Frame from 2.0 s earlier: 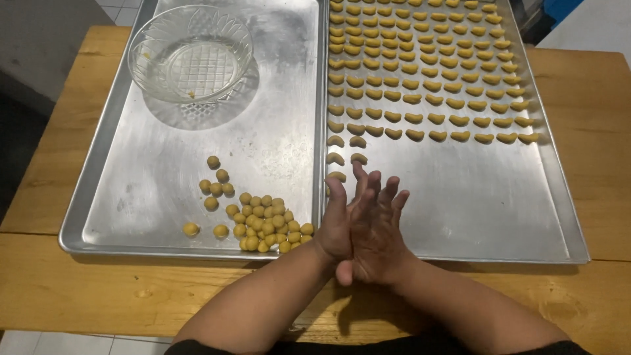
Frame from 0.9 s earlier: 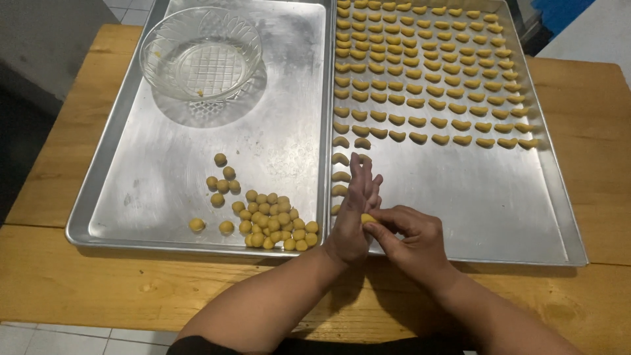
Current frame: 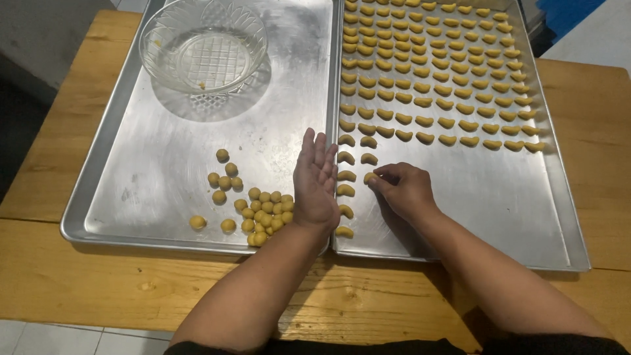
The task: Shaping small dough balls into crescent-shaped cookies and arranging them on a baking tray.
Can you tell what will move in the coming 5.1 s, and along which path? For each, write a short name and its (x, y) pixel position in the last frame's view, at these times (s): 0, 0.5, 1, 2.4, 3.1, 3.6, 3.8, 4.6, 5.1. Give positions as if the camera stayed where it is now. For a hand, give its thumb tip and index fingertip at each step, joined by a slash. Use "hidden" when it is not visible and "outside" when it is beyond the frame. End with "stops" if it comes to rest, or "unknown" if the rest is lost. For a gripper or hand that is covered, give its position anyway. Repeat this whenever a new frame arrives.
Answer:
yellow dough piece: hidden hidden hidden hidden hidden hidden (382, 236) (392, 237) (398, 212)
left hand: (303, 146)/(308, 130) (226, 141)/(240, 122) (203, 142)/(217, 125) (339, 204)/(408, 190) (376, 256)/(427, 177) (349, 198)/(401, 179) (328, 188)/(383, 172) (372, 210)/(366, 174) (295, 179)/(313, 147)
right hand: (374, 177)/(377, 169) (367, 183)/(372, 162) (285, 205)/(286, 190) (363, 272)/(388, 191) (358, 257)/(399, 192) (403, 240)/(428, 161) (397, 233)/(410, 189) (385, 238)/(382, 228) (400, 219)/(398, 203)

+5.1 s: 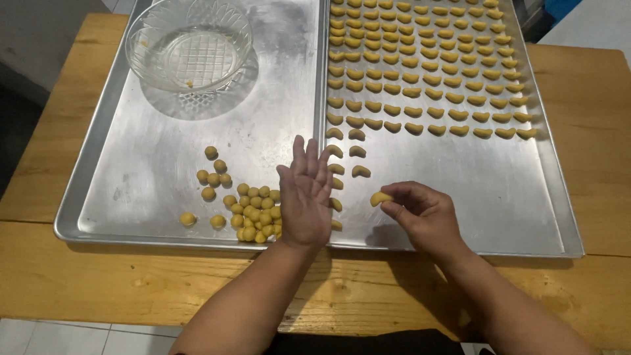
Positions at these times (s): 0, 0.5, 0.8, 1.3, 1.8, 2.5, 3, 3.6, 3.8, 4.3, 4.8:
yellow dough piece: (380, 198) (364, 195) (360, 195) (357, 186) stops
left hand: (273, 168)/(295, 138) (284, 159)/(298, 139) (291, 160)/(302, 142) (295, 161)/(305, 142) (293, 161)/(304, 143) (251, 149)/(268, 128) (166, 155)/(180, 136) (240, 148)/(260, 133) (273, 159)/(318, 162) (264, 185)/(326, 154) (286, 185)/(346, 171)
right hand: (384, 206)/(382, 191) (367, 200)/(367, 190) (362, 206)/(366, 192) (364, 189)/(366, 179) (376, 172)/(378, 165) (366, 173)/(371, 160) (291, 200)/(294, 192) (279, 186)/(290, 181) (300, 200)/(289, 193) (310, 207)/(329, 134) (304, 223)/(321, 157)

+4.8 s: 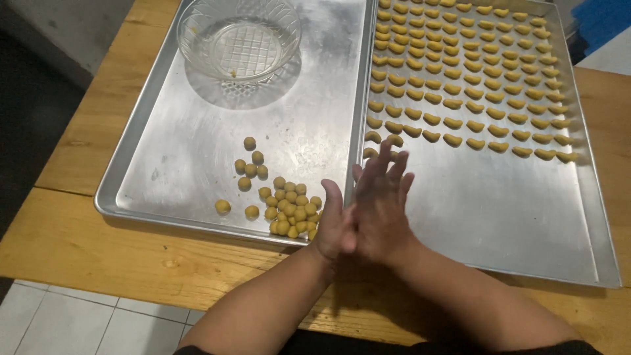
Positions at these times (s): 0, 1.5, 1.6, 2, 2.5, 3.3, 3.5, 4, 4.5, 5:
yellow dough piece: hidden hidden hidden (366, 224) (362, 220) (380, 229) (381, 225) (394, 209) stops
left hand: (326, 182)/(386, 174) (322, 180)/(389, 167) (324, 175)/(397, 169) (317, 184)/(384, 170) (308, 179)/(371, 167) (379, 228)/(369, 168) (382, 229)/(365, 170) (295, 171)/(291, 140) (234, 152)/(258, 120) (223, 142)/(239, 119)
right hand: (345, 221)/(369, 157) (356, 236)/(381, 156) (345, 260)/(366, 176) (379, 220)/(396, 144) (372, 232)/(382, 191) (374, 235)/(373, 228) (385, 230)/(381, 222) (398, 208)/(401, 201) (394, 211)/(397, 197) (310, 194)/(308, 177)

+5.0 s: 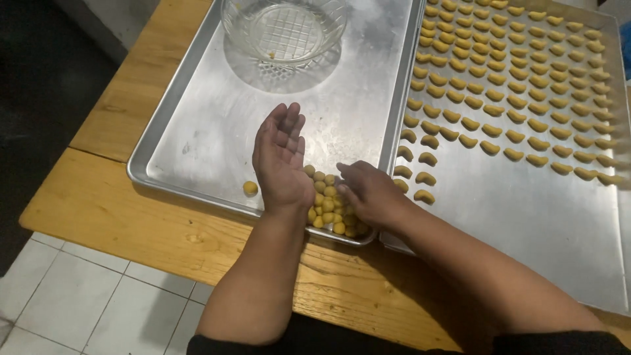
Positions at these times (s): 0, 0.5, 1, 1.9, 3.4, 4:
yellow dough piece: (426, 218) (434, 220) (444, 223) stops
left hand: (265, 127)/(281, 106) (324, 131)/(336, 118) (340, 157)/(390, 155) (352, 169)/(432, 172) (372, 179)/(443, 183) (375, 183)/(447, 190)
right hand: (339, 190)/(338, 173) (345, 180)/(357, 169) (363, 231)/(367, 154) (373, 284)/(384, 186) (400, 238)/(442, 155) (360, 293)/(388, 204)

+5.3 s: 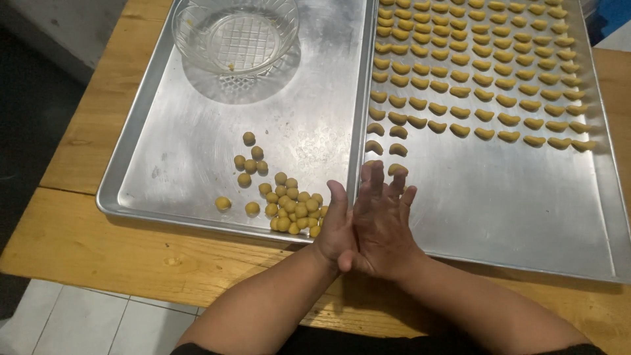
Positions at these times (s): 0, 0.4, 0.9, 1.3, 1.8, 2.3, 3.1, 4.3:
yellow dough piece: hidden (366, 232) (359, 226) (360, 225) (361, 224) (362, 223) (388, 221) hidden
left hand: (328, 177)/(402, 172) (325, 182)/(387, 172) (303, 176)/(359, 159) (323, 187)/(380, 166) (325, 173)/(383, 158) (303, 179)/(359, 158) (357, 209)/(356, 159) (234, 142)/(249, 121)
right hand: (341, 272)/(361, 182) (362, 255)/(381, 162) (371, 225)/(370, 199) (364, 235)/(376, 157) (341, 280)/(359, 184) (367, 242)/(369, 210) (386, 226)/(389, 215) (316, 214)/(315, 201)

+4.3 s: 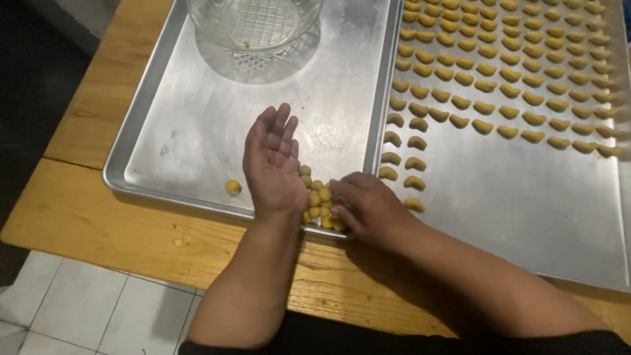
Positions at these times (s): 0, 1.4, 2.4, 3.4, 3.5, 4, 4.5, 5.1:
yellow dough piece: hidden (342, 180) hidden hidden hidden (449, 217) (469, 220) (450, 139)
left hand: (255, 130)/(270, 108) (294, 138)/(353, 124) (429, 169)/(484, 166) (464, 277)/(534, 185) (443, 172)/(512, 168) (393, 160)/(440, 150) (465, 181)/(451, 142) (383, 150)/(389, 134)
right hand: (332, 209)/(331, 195) (376, 188)/(380, 134) (461, 341)/(515, 257) (455, 243)/(521, 173) (441, 269)/(494, 189) (451, 232)/(459, 212) (466, 220)/(462, 210) (453, 141)/(454, 135)

